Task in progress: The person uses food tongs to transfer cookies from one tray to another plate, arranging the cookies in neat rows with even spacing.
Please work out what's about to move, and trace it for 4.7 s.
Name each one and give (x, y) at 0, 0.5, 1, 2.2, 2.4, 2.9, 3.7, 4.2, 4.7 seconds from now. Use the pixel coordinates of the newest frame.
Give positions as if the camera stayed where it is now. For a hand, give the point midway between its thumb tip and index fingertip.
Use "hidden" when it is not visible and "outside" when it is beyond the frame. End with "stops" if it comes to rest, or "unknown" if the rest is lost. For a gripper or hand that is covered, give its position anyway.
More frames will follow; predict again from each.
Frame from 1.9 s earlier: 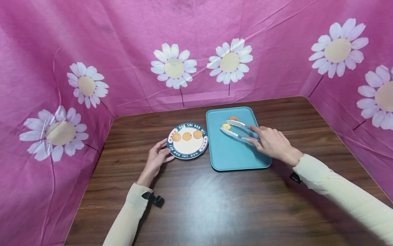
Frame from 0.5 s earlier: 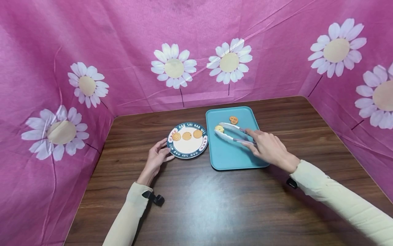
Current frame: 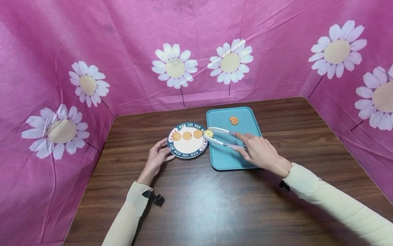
white-tipped metal food tongs: (226, 139) (214, 145) (205, 148) (203, 147) (203, 147) (205, 145) (222, 135) (234, 129) (240, 124)
pale yellow round cookie: (209, 134) (197, 142) (188, 145) stops
right hand: (237, 142) (224, 148) (216, 150) (213, 149) (213, 148) (215, 147) (232, 139) (245, 131) (251, 126)

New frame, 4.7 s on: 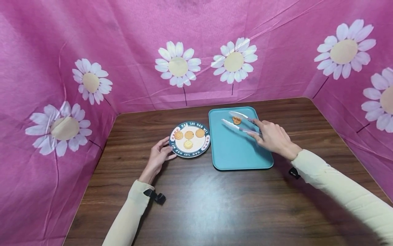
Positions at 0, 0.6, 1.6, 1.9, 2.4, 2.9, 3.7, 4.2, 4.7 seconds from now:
white-tipped metal food tongs: (243, 124) (247, 124) (251, 126) (252, 128) (253, 128) (254, 130) (256, 132) (255, 132) (246, 135)
orange-brown cookie with dark spots: (236, 120) (236, 120) (236, 120) (238, 121) (239, 121) (239, 124) (240, 124) (238, 125) (229, 129)
right hand: (254, 127) (259, 126) (264, 129) (265, 130) (266, 131) (267, 133) (270, 135) (269, 135) (259, 139)

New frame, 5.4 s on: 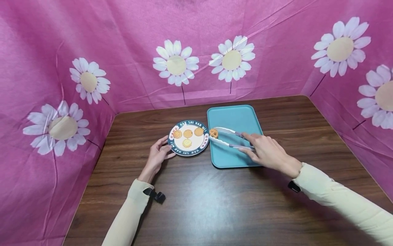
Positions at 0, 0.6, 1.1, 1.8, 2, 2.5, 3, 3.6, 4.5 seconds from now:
white-tipped metal food tongs: (232, 139) (223, 142) (217, 144) (211, 143) (213, 141) (232, 131) (254, 125) (274, 124) (293, 126)
orange-brown cookie with dark spots: (214, 133) (205, 138) (199, 140) (196, 141) stops
right hand: (245, 143) (236, 146) (229, 146) (224, 145) (226, 143) (244, 134) (267, 129) (287, 127) (305, 133)

